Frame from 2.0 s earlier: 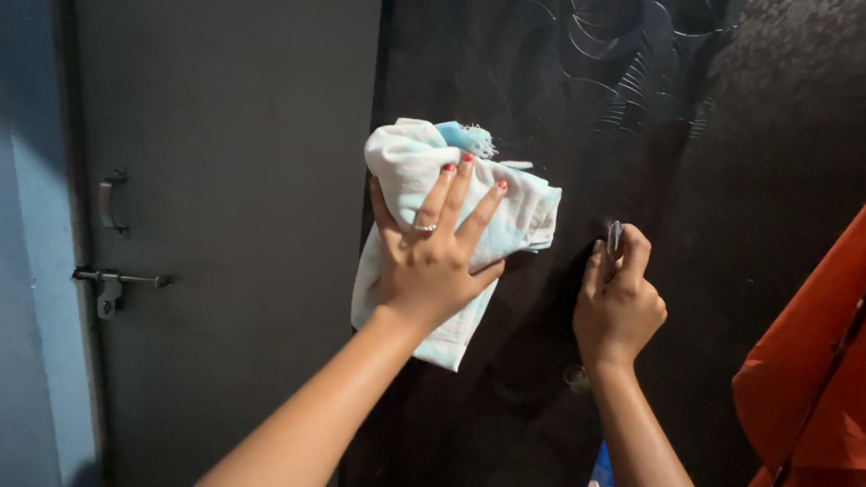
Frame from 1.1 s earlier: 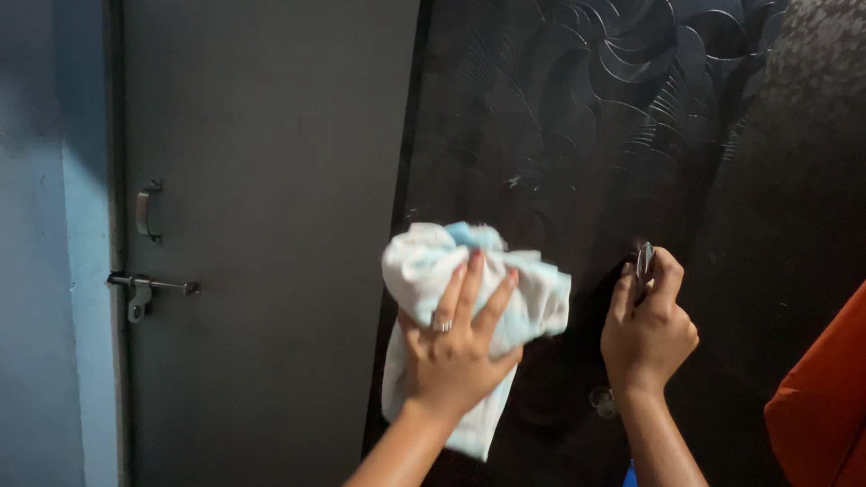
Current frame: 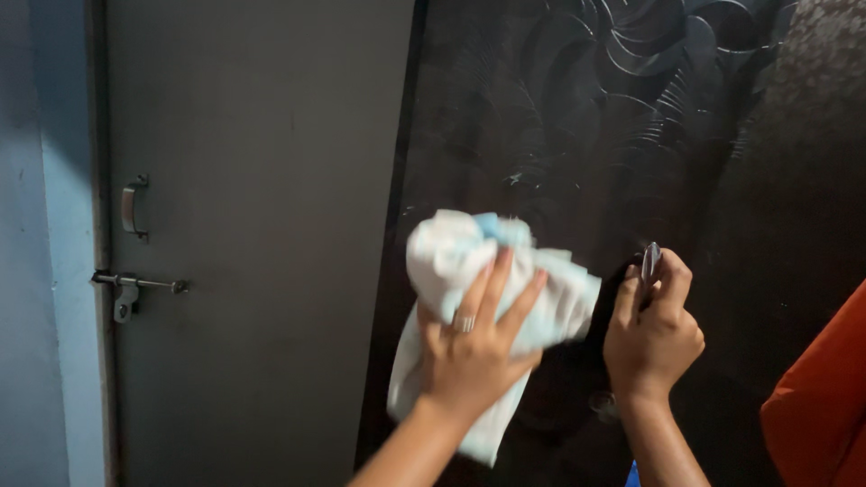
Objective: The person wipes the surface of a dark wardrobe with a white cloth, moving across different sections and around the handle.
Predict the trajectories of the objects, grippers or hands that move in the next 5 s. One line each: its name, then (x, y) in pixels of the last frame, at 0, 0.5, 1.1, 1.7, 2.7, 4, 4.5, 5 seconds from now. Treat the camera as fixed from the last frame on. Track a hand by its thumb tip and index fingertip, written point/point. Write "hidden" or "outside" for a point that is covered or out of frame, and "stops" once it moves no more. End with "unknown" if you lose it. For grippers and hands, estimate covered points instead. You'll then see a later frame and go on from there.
white and light-blue cloth: (487, 311) (493, 365) (501, 289) (432, 271) (503, 314) (461, 354) (442, 367) (514, 390)
left hand: (539, 359)/(546, 284) (543, 417)/(551, 348) (553, 332)/(556, 258) (491, 303)/(484, 228) (560, 345)/(561, 281) (514, 380)/(514, 323) (500, 391)/(490, 331) (551, 411)/(575, 365)

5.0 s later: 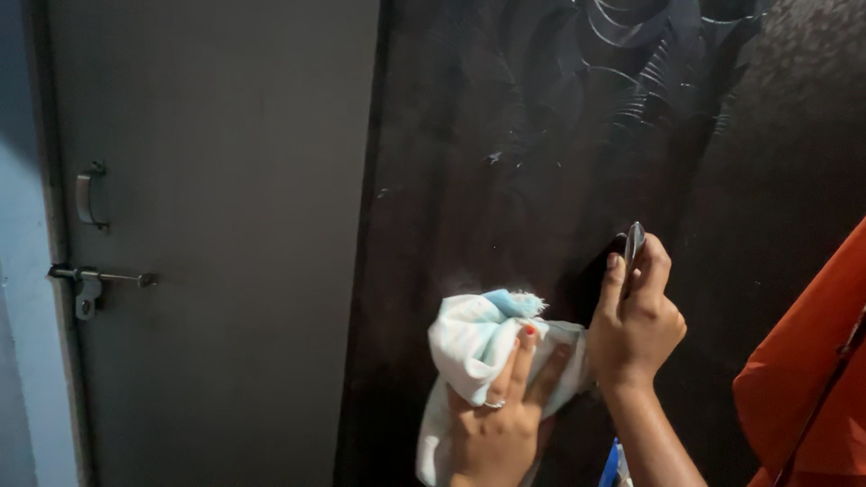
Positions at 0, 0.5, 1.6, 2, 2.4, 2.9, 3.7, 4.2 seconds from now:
white and light-blue cloth: (498, 376) (367, 379) (409, 316) (520, 317) (474, 282) (412, 244) (520, 210) (507, 303)
left hand: (535, 395)/(559, 349) (431, 393)/(412, 342) (477, 333)/(462, 272) (565, 338)/(582, 284) (534, 308)/(539, 245) (482, 253)/(465, 186) (586, 231)/(594, 160) (560, 326)/(584, 272)
right hand: (618, 257)/(642, 237) (623, 259)/(642, 242) (625, 268)/(647, 247) (625, 265)/(647, 244) (622, 267)/(646, 247) (623, 267)/(646, 247) (616, 270)/(640, 241) (619, 277)/(640, 245)

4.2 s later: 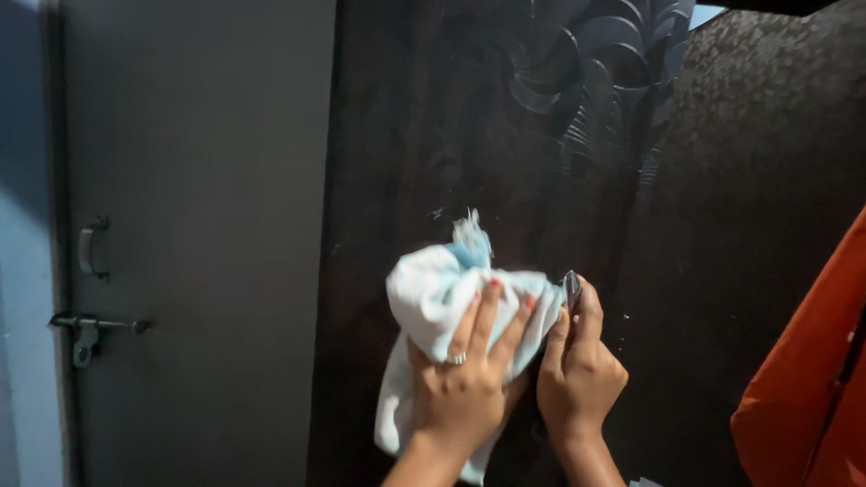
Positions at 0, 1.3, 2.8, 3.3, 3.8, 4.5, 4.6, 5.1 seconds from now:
white and light-blue cloth: (463, 335) (486, 414) (414, 459) (565, 331) (485, 387) (458, 364) (456, 388) (522, 345)
left hand: (516, 357)/(529, 304) (451, 441)/(503, 400) (442, 405)/(479, 345) (356, 260)/(361, 230) (362, 280)/(331, 228) (350, 287)/(352, 238) (354, 281)/(352, 234) (375, 262)/(372, 218)
right hand: (567, 308)/(585, 277) (456, 466)/(483, 433) outside/(495, 408) (563, 397)/(583, 329) (397, 427)/(441, 359) (372, 407)/(419, 329) (371, 437)/(411, 360) (446, 338)/(526, 298)

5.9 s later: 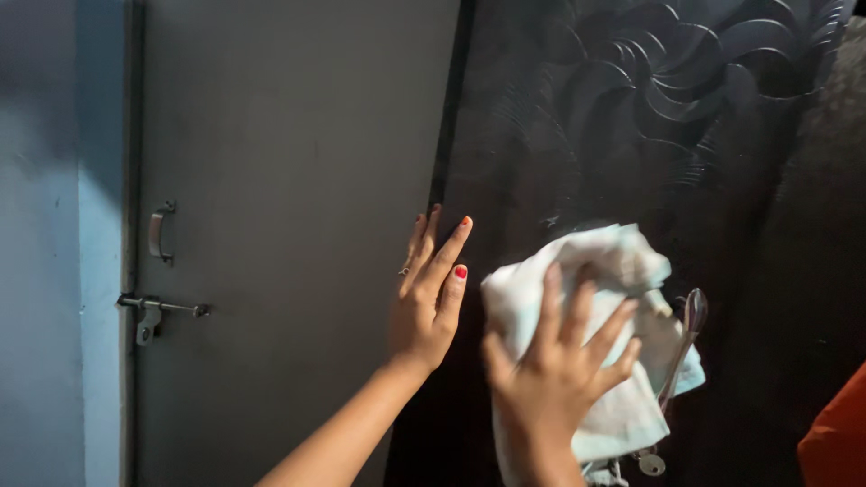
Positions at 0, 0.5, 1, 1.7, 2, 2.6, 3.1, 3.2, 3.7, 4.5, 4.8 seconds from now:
white and light-blue cloth: (587, 345) (502, 397) (506, 260) (486, 424) (493, 415) (547, 297) (634, 257) (633, 259) (635, 262) (621, 273) (584, 342)
left hand: (460, 266)/(465, 222) (445, 276)/(448, 214) (402, 236)/(384, 192) (475, 258)/(440, 195) (452, 270)/(430, 209) (439, 253)/(421, 200) (462, 256)/(423, 215) (463, 257)/(426, 218) (475, 251)/(430, 212) (474, 245)/(426, 209) (465, 247)/(424, 212)
right hand: (492, 327)/(553, 271) (420, 438)/(429, 367) (405, 288)/(417, 239) outside/(390, 436) outside/(403, 436) (477, 350)/(458, 275) (544, 252)/(584, 191) (542, 253)/(590, 196) (537, 266)/(587, 209) (522, 293)/(565, 233) (494, 362)/(525, 305)

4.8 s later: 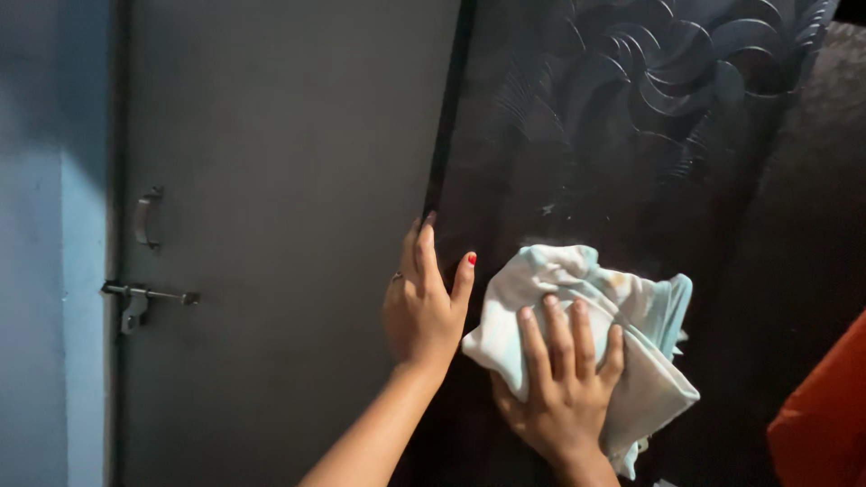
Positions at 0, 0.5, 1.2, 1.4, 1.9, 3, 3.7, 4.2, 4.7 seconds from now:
white and light-blue cloth: (585, 345) (589, 324) (561, 362) (575, 382) (593, 366) (626, 239) (587, 342) (596, 373) (571, 275)
left hand: (470, 253)/(429, 218) (473, 255)/(429, 222) (470, 256)/(430, 219) (469, 256)/(430, 221) (467, 258)/(428, 223) (469, 262)/(427, 226) (467, 261)/(426, 226) (464, 262)/(426, 227) (475, 271)/(432, 226)
right hand: (497, 365)/(529, 310) (511, 366)/(519, 292) (489, 415)/(514, 336) (494, 396)/(562, 338) (523, 336)/(619, 322) (532, 225)/(606, 166) (500, 367)/(536, 300) (518, 423)/(559, 347) (541, 321)/(562, 245)

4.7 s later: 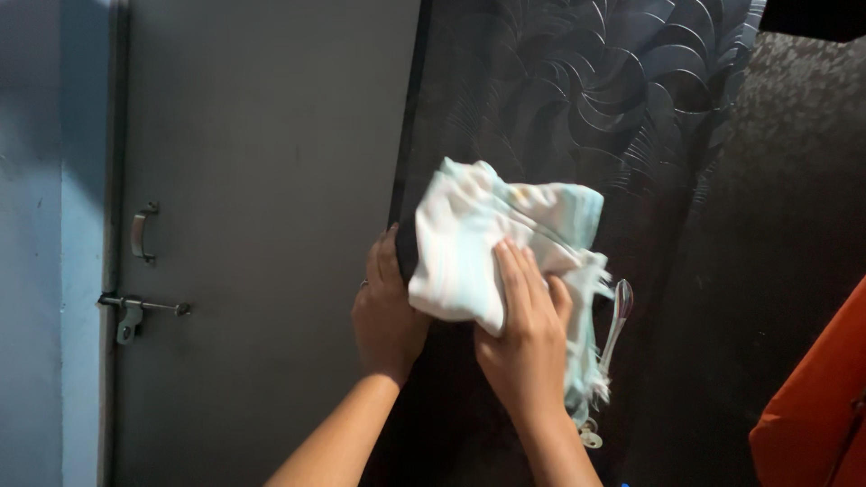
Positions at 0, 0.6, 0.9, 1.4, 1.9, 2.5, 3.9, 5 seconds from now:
white and light-blue cloth: (511, 271) (508, 356) (545, 315) (550, 329) (504, 378) (488, 347) (441, 372) (492, 225)
left hand: (431, 270)/(392, 229) (424, 267)/(390, 231) (420, 265)/(386, 228) (420, 267)/(385, 231) (420, 269)/(386, 233) (419, 270)/(384, 233) (364, 271)/(359, 229) (339, 276)/(373, 252)
right hand: (488, 314)/(500, 243) (434, 393)/(511, 334) (470, 321)/(562, 293) (469, 314)/(557, 300) (428, 399)/(481, 361) (426, 367)/(488, 322) (410, 401)/(409, 369) (444, 270)/(476, 233)

